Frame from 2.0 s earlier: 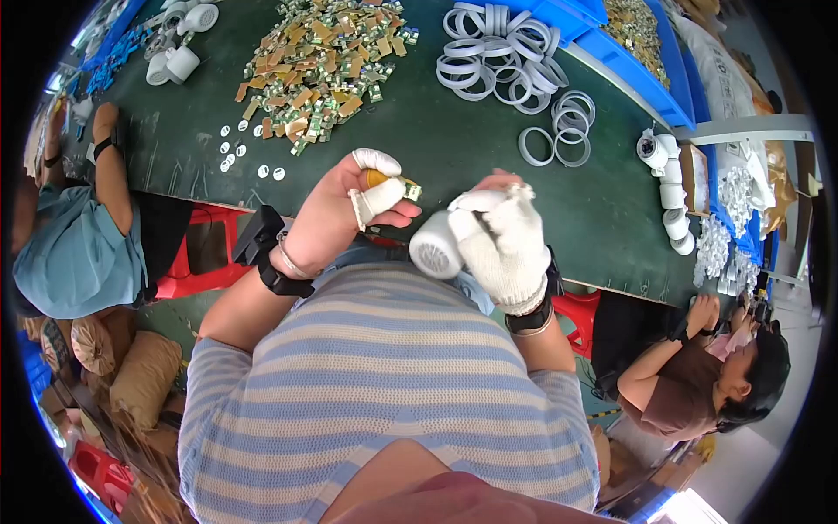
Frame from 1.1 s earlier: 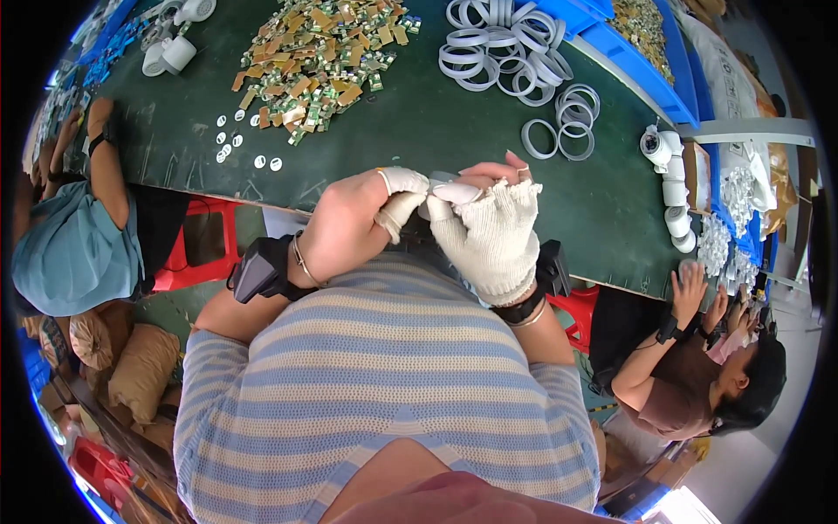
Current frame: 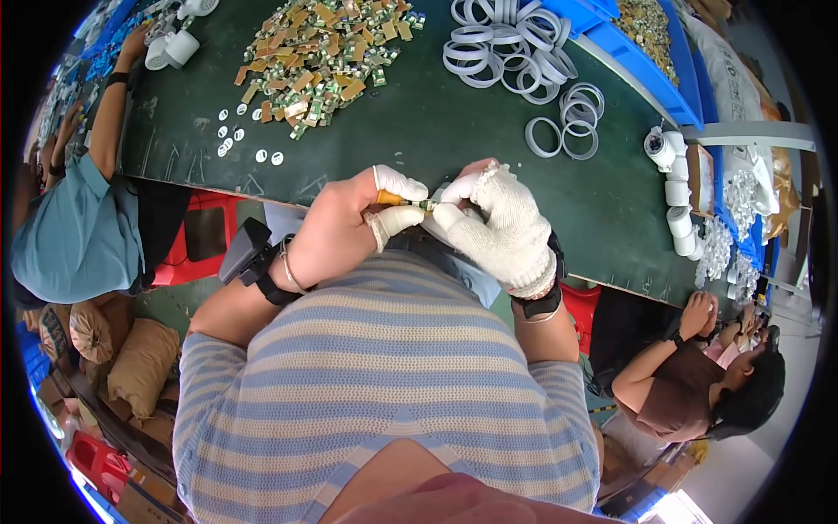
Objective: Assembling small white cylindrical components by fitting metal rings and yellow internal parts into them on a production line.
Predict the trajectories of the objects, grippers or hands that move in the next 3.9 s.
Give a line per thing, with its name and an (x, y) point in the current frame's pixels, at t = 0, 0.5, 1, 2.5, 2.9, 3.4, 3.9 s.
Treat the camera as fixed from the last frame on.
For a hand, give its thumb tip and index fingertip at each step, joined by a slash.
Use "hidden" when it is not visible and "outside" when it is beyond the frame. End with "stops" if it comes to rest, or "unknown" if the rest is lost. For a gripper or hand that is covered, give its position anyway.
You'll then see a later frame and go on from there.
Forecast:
white cylindrical housing: (445, 216) (444, 209) (439, 207) (192, 57) stops
white cylindrical housing: (660, 149) (660, 149) (660, 149) (505, 154) (355, 178) (338, 208) (383, 203)
gray ring: hidden hidden hidden (385, 102) (385, 102) (419, 183) (441, 186)
left hand: (415, 218)/(419, 194) (409, 225)/(417, 206) (410, 228)/(415, 211) (415, 196)/(421, 123) (378, 205)/(363, 129) (345, 241)/(388, 169) (365, 221)/(411, 182)
right hand: (443, 215)/(450, 205) (440, 224)/(447, 214) (429, 227)/(436, 218) (481, 176)/(518, 133) (419, 151)/(417, 113) (468, 202)/(444, 198) (432, 236)/(443, 208)

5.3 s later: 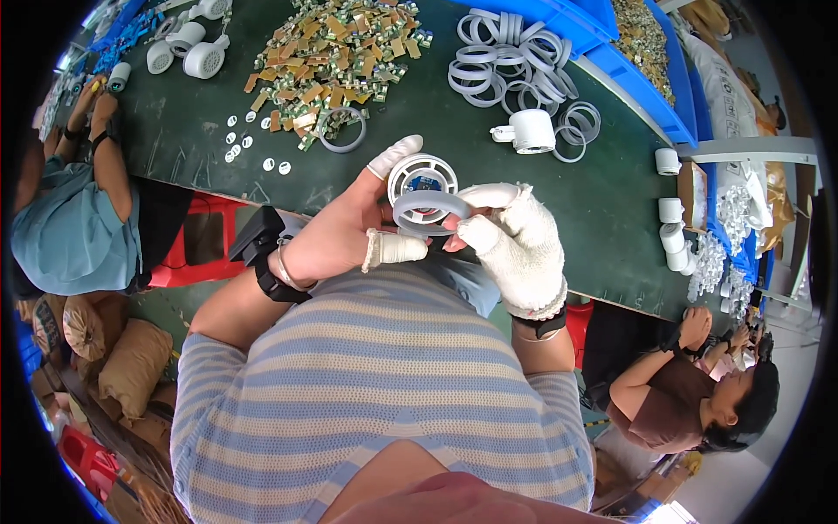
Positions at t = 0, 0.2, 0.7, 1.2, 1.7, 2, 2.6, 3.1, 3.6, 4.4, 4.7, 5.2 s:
white cylindrical housing: (423, 187) (422, 189) (432, 223) (496, 195) (494, 191) (457, 240) (454, 227) (452, 227) (453, 222) (450, 228) (445, 223) (245, 107)
gray ring: (431, 212) (429, 210) (437, 215) (472, 197) (500, 183) (477, 206) hidden hidden hidden hidden hidden hidden
small circuit board: hidden hidden hidden hidden (350, 132) (421, 183) (428, 217) (429, 223) (430, 222) (428, 230) (426, 234) hidden
left hand: (420, 256)/(415, 142) (420, 247)/(416, 144) (428, 283)/(450, 199) (257, 83)/(245, 80) (330, 131)/(347, 118) (413, 202)/(423, 177) (421, 229)/(435, 209) (422, 232)/(431, 214) (419, 234)/(424, 210) (418, 236)/(425, 220) (415, 241)/(422, 226) (212, 83)/(201, 64)
right hand: (465, 224)/(456, 201) (458, 225)/(452, 201) (413, 227)/(428, 187) (485, 170)/(499, 157) (465, 219)/(471, 211) (468, 218)/(470, 209) (446, 235)/(453, 224) (444, 236)/(453, 226) (447, 236)/(454, 226) (442, 243)/(448, 228) (437, 245)/(443, 233) (497, 202)/(505, 171)

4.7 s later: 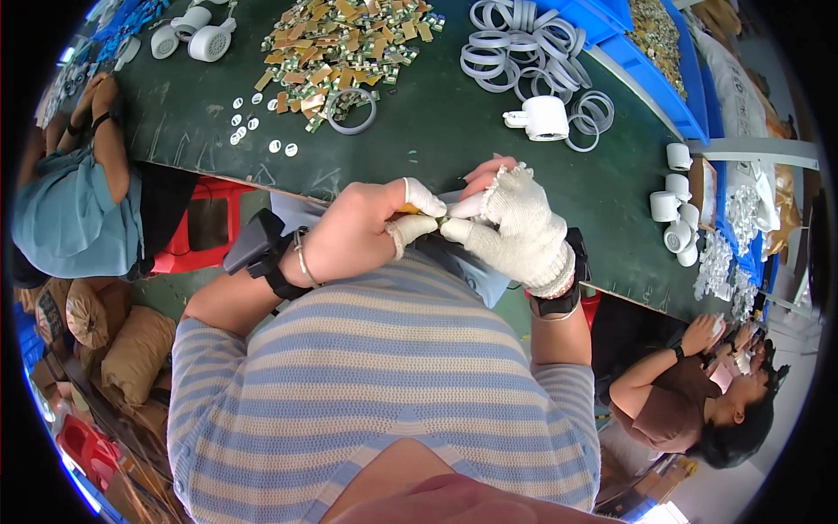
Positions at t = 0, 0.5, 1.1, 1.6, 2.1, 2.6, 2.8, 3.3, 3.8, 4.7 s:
white cylindrical housing: (458, 210) (249, 86) (207, 21) stops
white cylindrical housing: (545, 118) (545, 118) (481, 133) (265, 109) (440, 201) (436, 200) (444, 151) (453, 167) (464, 197) (530, 183)
gray ring: (351, 111) (351, 111) (351, 111) (361, 110) (505, 178) (477, 183) (482, 206) (458, 195) (467, 211) (529, 173)
left hand: (427, 226)/(435, 212) (221, 63)/(210, 44) (398, 192)/(384, 107) (235, 124)/(269, 95) (431, 239)/(463, 174) (441, 222)/(461, 165) (421, 155)/(438, 124) (442, 236)/(436, 123) (453, 250)/(467, 166) (382, 111)/(374, 102)
right hand: (450, 231)/(456, 219) (512, 189)/(522, 159) (448, 156)/(484, 102) (368, 140)/(366, 111) (546, 193)/(539, 139) (489, 217)/(493, 196) (507, 228)/(507, 198) (487, 217)/(486, 189) (448, 217)/(470, 157) (500, 197)/(511, 185)

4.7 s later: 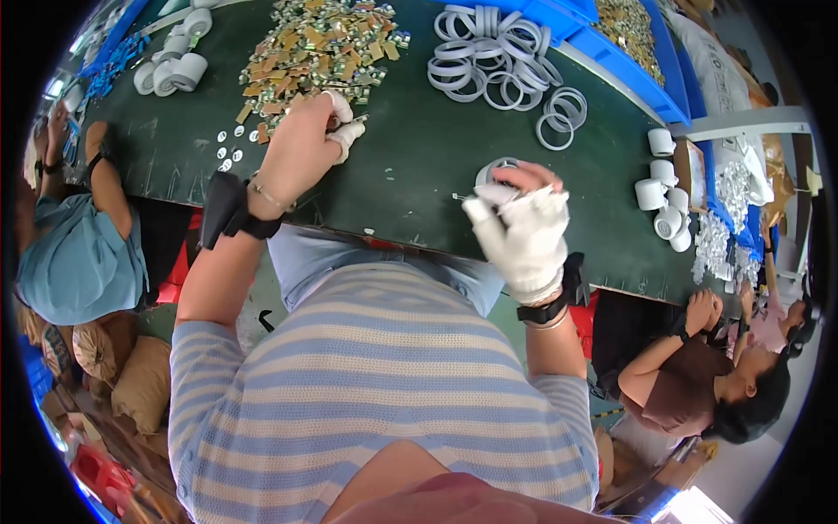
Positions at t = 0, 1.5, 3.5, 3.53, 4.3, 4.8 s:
white cylindrical housing: (499, 187) (461, 226) (176, 61) stops
white cylindrical housing: (649, 195) (649, 195) (662, 205) (659, 203) (400, 196) (408, 220)
gray ring: hidden hidden (552, 134) (552, 134) (538, 126) (463, 200)
small circuit board: (348, 122) (427, 233) hidden hidden hidden hidden
left hand: (355, 133)/(346, 124) (416, 242)/(423, 225) (303, 145)/(282, 90) (332, 161)/(316, 101) (400, 226)/(390, 141) (401, 240)/(437, 190)
right hand: (475, 204)/(484, 191) (445, 246)/(450, 232) (626, 183)/(647, 175) (620, 185)/(640, 174) (529, 146)/(540, 132) (516, 190)/(477, 178)

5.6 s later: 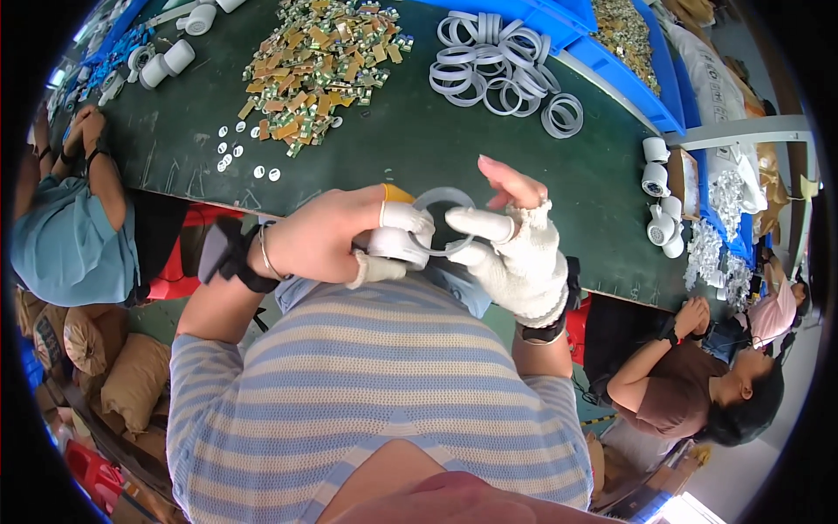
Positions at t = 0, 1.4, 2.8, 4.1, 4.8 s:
white cylindrical housing: (397, 241) (414, 195) (416, 188) (494, 176) (450, 248)
gray ring: (443, 221) (419, 209) (424, 217) (495, 167) (466, 192)
left hand: (396, 269)/(429, 222) (414, 246)/(410, 148) (412, 252)/(404, 144) (239, 109)/(240, 107) (405, 194)/(409, 178)
right hand: (456, 236)/(461, 205) (439, 219)/(454, 177) (444, 234)/(447, 197) (480, 185)/(489, 173) (448, 222)/(448, 215)

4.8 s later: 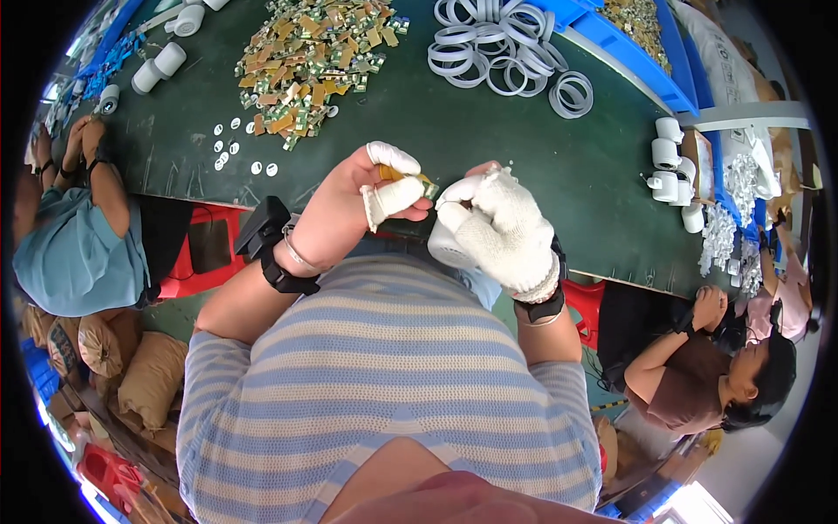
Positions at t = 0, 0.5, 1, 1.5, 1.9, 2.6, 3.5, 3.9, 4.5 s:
white cylindrical housing: (456, 238) (456, 216) (454, 218) (454, 217) (456, 217) (444, 206) (182, 36) stops
white cylindrical housing: (664, 186) (664, 186) (664, 186) (664, 186) (664, 186) (664, 186) (668, 156) (637, 155) (402, 213)
gray ring: (472, 176) (449, 198) (446, 201) (445, 197) (444, 197) hidden hidden hidden hidden
small circuit board: (426, 187) (424, 212) (427, 218) (430, 210) (432, 214) (423, 213) hidden hidden hidden
left hand: (406, 183)/(410, 165) (415, 225)/(419, 203) (419, 226)/(420, 208) (418, 225)/(418, 205) (419, 229)/(423, 208) (415, 222)/(415, 209) (258, 137)/(242, 91) (370, 179)/(371, 136) (359, 154)/(426, 190)
right hand: (452, 211)/(453, 203) (446, 221)/(451, 212) (445, 232)/(451, 220) (445, 227)/(454, 214) (447, 229)/(454, 214) (436, 220)/(440, 209) (649, 133)/(669, 134) (608, 153)/(641, 135) (462, 209)/(450, 162)

